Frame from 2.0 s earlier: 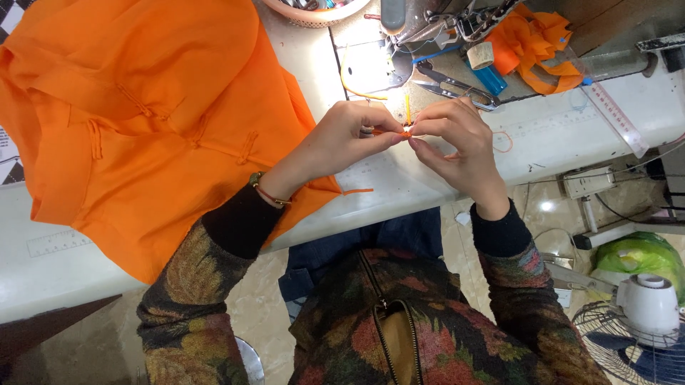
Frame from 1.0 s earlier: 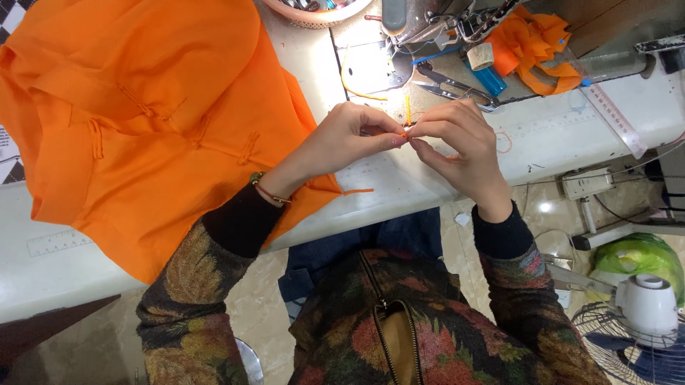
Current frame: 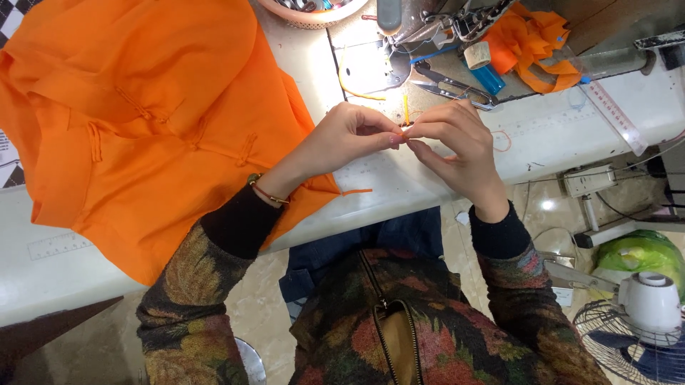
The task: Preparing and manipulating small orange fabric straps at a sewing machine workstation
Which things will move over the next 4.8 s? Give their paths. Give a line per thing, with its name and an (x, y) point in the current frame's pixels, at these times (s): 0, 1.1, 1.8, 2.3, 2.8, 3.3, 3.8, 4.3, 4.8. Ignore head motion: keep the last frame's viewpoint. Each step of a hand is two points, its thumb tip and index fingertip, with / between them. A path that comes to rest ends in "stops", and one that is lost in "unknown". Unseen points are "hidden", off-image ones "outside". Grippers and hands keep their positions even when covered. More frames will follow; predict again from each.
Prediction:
folded orange fabric strap: (401, 137) (401, 138) (403, 132) (393, 107) stops
needle with orange thread: (502, 140) (502, 140) (502, 140) (502, 140) (502, 140) (502, 140) (502, 140) (469, 132) (501, 125)
short orange strap piece: (406, 107) (406, 107) (406, 107) (406, 107) (406, 107) (406, 107) (406, 107) (406, 107) (465, 124)
left hand: (399, 140)/(405, 140) (402, 137)/(408, 140) (402, 135)/(407, 136) (393, 115)/(396, 112) (393, 113)/(394, 110) (393, 111)/(399, 114) (393, 112)/(400, 115) (398, 117)/(400, 114) (394, 112)/(399, 113)
right hand: (405, 137)/(406, 133) (403, 136)/(406, 135) (453, 115)/(449, 112) (521, 99)/(513, 95) (494, 108)/(489, 106) (464, 101)/(467, 105) (531, 105)/(522, 102) (491, 125)/(492, 129) (525, 115)/(536, 118)

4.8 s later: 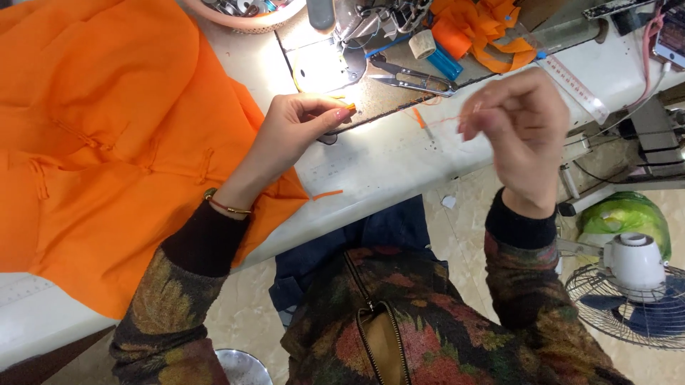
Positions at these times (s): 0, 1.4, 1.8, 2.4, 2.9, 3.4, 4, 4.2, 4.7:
folded orange fabric strap: (350, 107) (339, 102) (338, 99) (334, 96) (338, 97) (342, 98) (343, 109) (345, 111) (349, 109)
needle with orange thread: (447, 118) (463, 112) (442, 128) (463, 116) (447, 120) (460, 122) stops
left hand: (348, 112)/(356, 113) (342, 109)/(346, 110) (338, 106)/(341, 108) (337, 101)/(338, 106) (340, 102)/(343, 104) (347, 106)/(348, 108) (351, 117)/(353, 114) (350, 117)/(352, 116) (354, 112)/(358, 113)
right hand: (476, 102)/(487, 105) (372, 147)/(370, 140) (363, 139)/(368, 155) (372, 134)/(369, 132) (363, 143)/(367, 142) (363, 124)/(364, 117) (351, 109)/(344, 104) (352, 108)/(346, 106) (365, 111)/(358, 108)

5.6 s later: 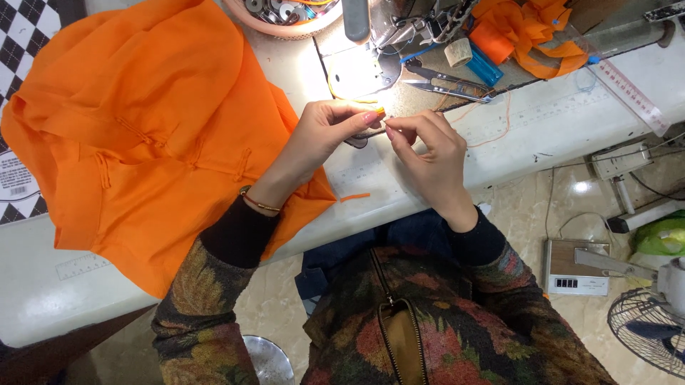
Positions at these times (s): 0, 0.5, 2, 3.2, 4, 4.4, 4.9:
needle with orange thread: (487, 137) (484, 137) (479, 134) (474, 131) (469, 134) stops
right hand: (388, 128)/(386, 122) (385, 130)/(383, 125) (386, 133)/(385, 134) (385, 138)/(384, 138) (375, 139)/(392, 108) (381, 137)/(397, 108) (386, 131)/(400, 119)

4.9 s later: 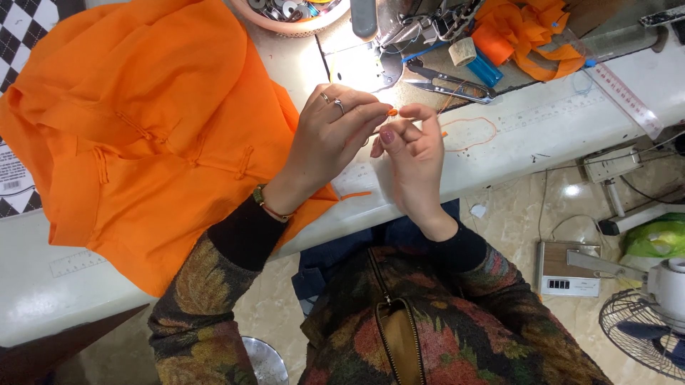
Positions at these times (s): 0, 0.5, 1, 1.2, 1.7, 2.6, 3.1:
needle with orange thread: (469, 133) (465, 134) (472, 133) (472, 135) (439, 113) (426, 122) (485, 95)
left hand: (381, 113)/(389, 110) (383, 116)/(389, 109) (386, 118)/(391, 116) (398, 125)/(404, 123) (385, 117)/(397, 119) (387, 118)/(396, 118) (382, 114)/(392, 119)
right hand: (389, 129)/(402, 117) (383, 131)/(381, 134) (416, 105)/(394, 105) (402, 112)/(393, 115) (547, 69)/(529, 45) (451, 96)/(457, 101) (585, 52)/(578, 71)

